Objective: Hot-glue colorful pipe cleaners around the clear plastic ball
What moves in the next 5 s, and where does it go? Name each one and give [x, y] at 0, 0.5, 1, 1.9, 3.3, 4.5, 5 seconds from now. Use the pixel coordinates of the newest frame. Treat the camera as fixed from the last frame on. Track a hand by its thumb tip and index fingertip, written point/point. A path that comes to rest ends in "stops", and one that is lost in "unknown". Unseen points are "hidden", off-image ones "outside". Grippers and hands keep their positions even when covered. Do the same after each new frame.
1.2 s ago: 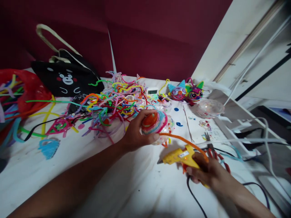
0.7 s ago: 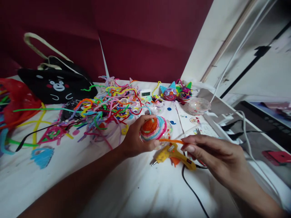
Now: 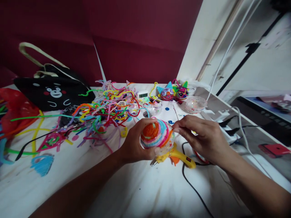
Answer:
clear plastic ball wrapped in pipe cleaners: [157, 136] [159, 140] [163, 152] [165, 137] [161, 140] [153, 164] [153, 162]
orange pipe cleaner: [168, 139] [170, 144] [173, 160] [166, 143] [172, 149] [165, 180] [165, 177]
left hand: [159, 150]/[157, 123] [160, 159]/[162, 127] [160, 172]/[172, 138] [157, 140]/[153, 127] [162, 150]/[162, 129] [158, 183]/[149, 154] [152, 180]/[151, 150]
right hand: [176, 129]/[173, 131] [175, 132]/[173, 134] [177, 150]/[174, 136] [177, 144]/[171, 129] [168, 151]/[172, 133] [163, 182]/[163, 162] [163, 180]/[164, 159]

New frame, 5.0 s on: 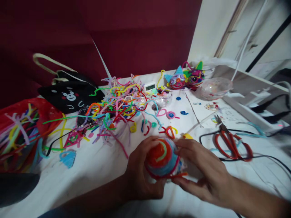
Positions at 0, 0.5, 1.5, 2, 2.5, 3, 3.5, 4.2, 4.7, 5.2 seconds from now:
clear plastic ball wrapped in pipe cleaners: [163, 159] [166, 158] [158, 164] [139, 141] [140, 139] [139, 138] [140, 138] [144, 144] [145, 145] [147, 144]
yellow hot glue gun: [187, 138] [187, 138] [187, 138] [185, 148] [186, 147] [186, 138] [197, 129] [205, 145] [205, 154] [200, 159]
orange pipe cleaner: [178, 176] [182, 170] [171, 178] [151, 141] [151, 139] [149, 137] [151, 140] [157, 149] [156, 153] [156, 153]
left hand: [164, 177]/[160, 145] [168, 173]/[163, 139] [162, 181]/[158, 148] [143, 150]/[137, 130] [143, 147]/[137, 129] [141, 145]/[135, 128] [144, 147]/[136, 129] [150, 156]/[140, 133] [151, 156]/[141, 133] [152, 157]/[143, 133]
right hand: [176, 179]/[175, 156] [178, 174]/[179, 153] [177, 177]/[174, 156] [196, 158]/[194, 153] [197, 150]/[191, 141] [199, 144]/[201, 135] [205, 147]/[208, 132] [202, 160]/[206, 141] [202, 166]/[203, 148] [198, 171]/[196, 151]

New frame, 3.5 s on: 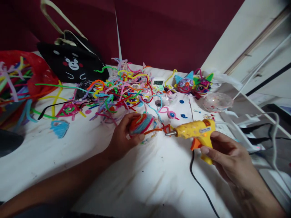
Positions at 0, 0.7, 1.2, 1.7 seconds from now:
clear plastic ball wrapped in pipe cleaners: [143, 127] [146, 132] stops
yellow hot glue gun: [196, 131] [201, 147] [198, 153] [196, 156]
orange pipe cleaner: [153, 131] [157, 140] [156, 143] [156, 144]
left hand: [145, 135]/[140, 116] [149, 144]/[145, 121] stops
right hand: [201, 148]/[205, 136] [194, 158]/[202, 143] [193, 163]/[199, 148] [189, 166]/[195, 148]

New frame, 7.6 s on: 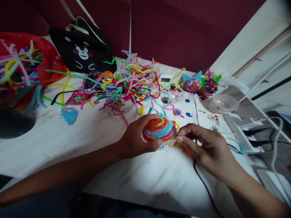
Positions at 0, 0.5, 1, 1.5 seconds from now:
left hand: [162, 143]/[160, 119] [160, 143]/[161, 120] [158, 144]/[162, 120] [159, 143]/[156, 113]
right hand: [177, 138]/[178, 141] [173, 136]/[176, 141] [169, 141]/[170, 121] [169, 141]/[170, 116]

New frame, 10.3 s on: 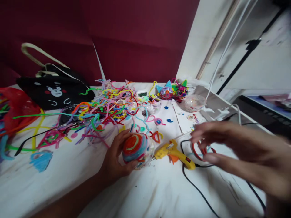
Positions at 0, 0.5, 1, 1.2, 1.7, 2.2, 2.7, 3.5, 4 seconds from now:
clear plastic ball wrapped in pipe cleaners: [137, 150] [139, 151] [136, 147] [135, 147] [134, 146] [136, 146] [135, 147] [140, 141] [142, 139]
yellow hot glue gun: [173, 152] [172, 151] [172, 148] [177, 139] [179, 144] [178, 156] [176, 160] [178, 159] [180, 160]
left hand: [137, 160]/[131, 132] [137, 163]/[131, 134] [136, 157]/[129, 131] [136, 155]/[128, 131] [136, 154]/[128, 131] [138, 154]/[130, 131] [137, 154]/[130, 132] [142, 147]/[135, 127] [144, 145]/[136, 126]

